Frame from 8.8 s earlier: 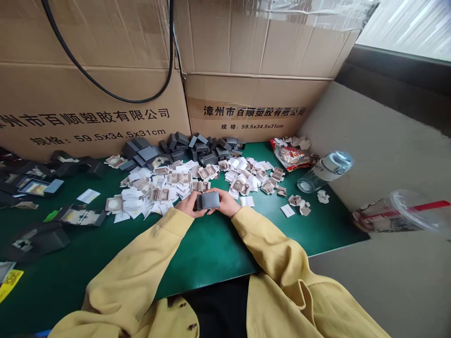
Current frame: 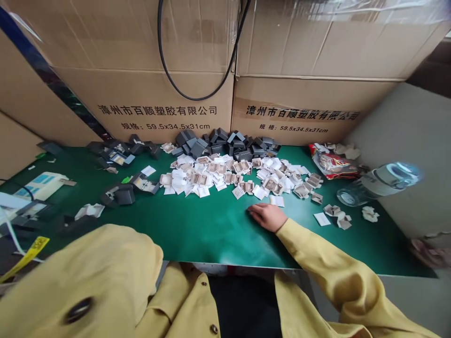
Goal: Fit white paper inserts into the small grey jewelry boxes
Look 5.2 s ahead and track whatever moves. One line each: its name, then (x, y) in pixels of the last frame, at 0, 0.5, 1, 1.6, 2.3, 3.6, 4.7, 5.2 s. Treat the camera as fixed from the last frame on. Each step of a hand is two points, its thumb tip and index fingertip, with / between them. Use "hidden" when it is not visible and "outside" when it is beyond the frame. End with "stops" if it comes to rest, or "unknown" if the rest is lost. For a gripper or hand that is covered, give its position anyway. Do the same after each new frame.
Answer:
small grey jewelry box: (197, 150) (198, 143) (192, 149) (205, 168) (221, 167) (229, 172) (237, 178) (238, 180)
flat white paper piece: hidden hidden hidden hidden hidden (263, 173) (236, 179) (237, 181)
right hand: (252, 214)/(248, 212) (219, 206)/(214, 207) (221, 201)/(216, 203) (230, 181)/(230, 184) (263, 173)/(258, 172) (263, 169)/(261, 169) (245, 177)/(240, 177) (243, 177)/(239, 177)

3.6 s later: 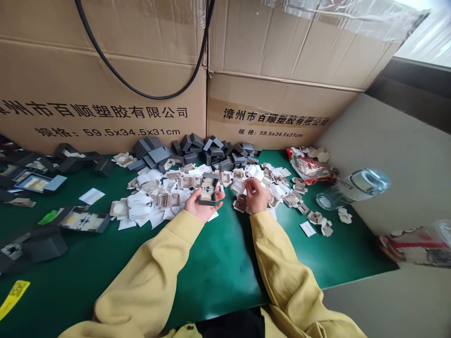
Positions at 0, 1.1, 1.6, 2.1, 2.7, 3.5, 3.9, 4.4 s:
small grey jewelry box: (209, 190) (219, 196) (220, 199) (219, 198) (220, 194) stops
flat white paper piece: (248, 187) (218, 199) (219, 200) (219, 198) stops
left hand: (202, 188)/(216, 189) (214, 192)/(220, 193) (216, 195)/(220, 192) (215, 194)/(219, 190) (219, 197)/(220, 189) stops
right hand: (248, 182)/(245, 182) (228, 195)/(222, 195) (227, 196)/(221, 195) (227, 196)/(221, 191) (222, 197)/(221, 194) stops

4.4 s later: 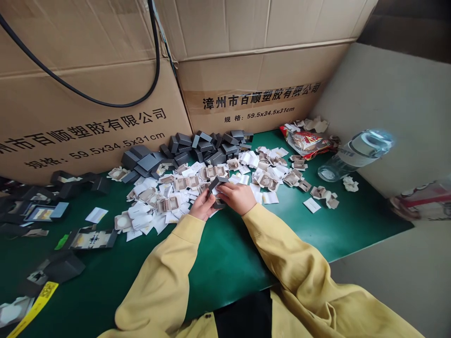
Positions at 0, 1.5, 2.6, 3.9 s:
white paper lid insert: hidden (245, 162) (244, 170) (219, 188)
left hand: (214, 194)/(217, 186) (204, 187)/(213, 185) (202, 186)/(213, 185) (212, 191)/(219, 186)
right hand: (218, 194)/(218, 189) (250, 175)/(245, 167) (242, 172)/(242, 168) (228, 181)/(224, 181)

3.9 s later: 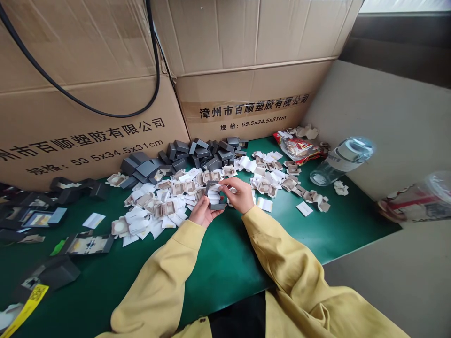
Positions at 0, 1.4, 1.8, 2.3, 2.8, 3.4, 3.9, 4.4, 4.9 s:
small grey jewelry box: (216, 197) (216, 200) (196, 190) (196, 189) (193, 188) (195, 191) (194, 190) (198, 190) (202, 192)
white paper lid insert: (214, 192) (215, 195) (197, 184) (196, 183) (192, 182) (194, 184) (193, 183) (198, 184) (201, 185)
white paper tray insert: hidden hidden hidden (211, 178) (213, 175) (217, 193) stops
left hand: (208, 196)/(215, 191) (208, 199)/(216, 192) (190, 189)/(203, 188) (188, 189)/(201, 187) (185, 189)/(199, 187) (186, 189)/(199, 187) (185, 188)/(198, 186) (190, 189)/(203, 187) (193, 192)/(205, 188)
right hand: (223, 186)/(219, 186) (219, 188)/(221, 185) (222, 185)/(219, 179) (210, 174)/(213, 179) (215, 174)/(216, 180) (219, 192)/(220, 197) (217, 200)/(217, 181) (214, 203)/(213, 186) (215, 202)/(214, 187)

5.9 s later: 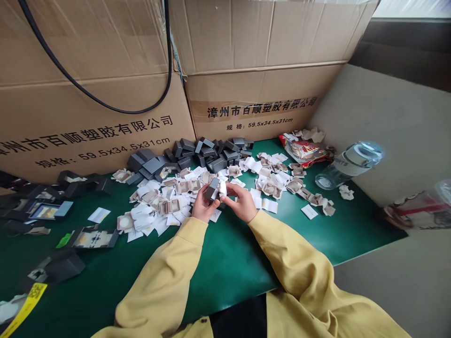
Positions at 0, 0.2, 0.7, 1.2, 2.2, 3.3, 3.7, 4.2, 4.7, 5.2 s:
small grey jewelry box: (213, 192) (212, 193) (215, 192) (213, 192) (214, 192) (219, 193) (218, 193) (218, 191) (222, 193) (222, 190)
white paper tray insert: (223, 189) (222, 190) (221, 198) (218, 197) (220, 195) (224, 200) (223, 201) (223, 201) (226, 201) (224, 198)
left hand: (219, 200)/(210, 184) (221, 200)/(210, 184) (221, 201)/(210, 185) (216, 198)/(208, 186) (218, 199)/(212, 186) (217, 198)/(215, 186) (216, 197)/(214, 186) (213, 195)/(214, 185) (217, 197)/(220, 189) (219, 195)/(219, 186)
right hand: (222, 198)/(222, 185) (221, 199)/(221, 187) (220, 202)/(218, 191) (218, 205)/(217, 190) (220, 200)/(221, 192) (220, 203)/(217, 198) (219, 203)/(216, 198) (218, 202)/(216, 198) (215, 208)/(219, 198) (218, 202)/(219, 194)

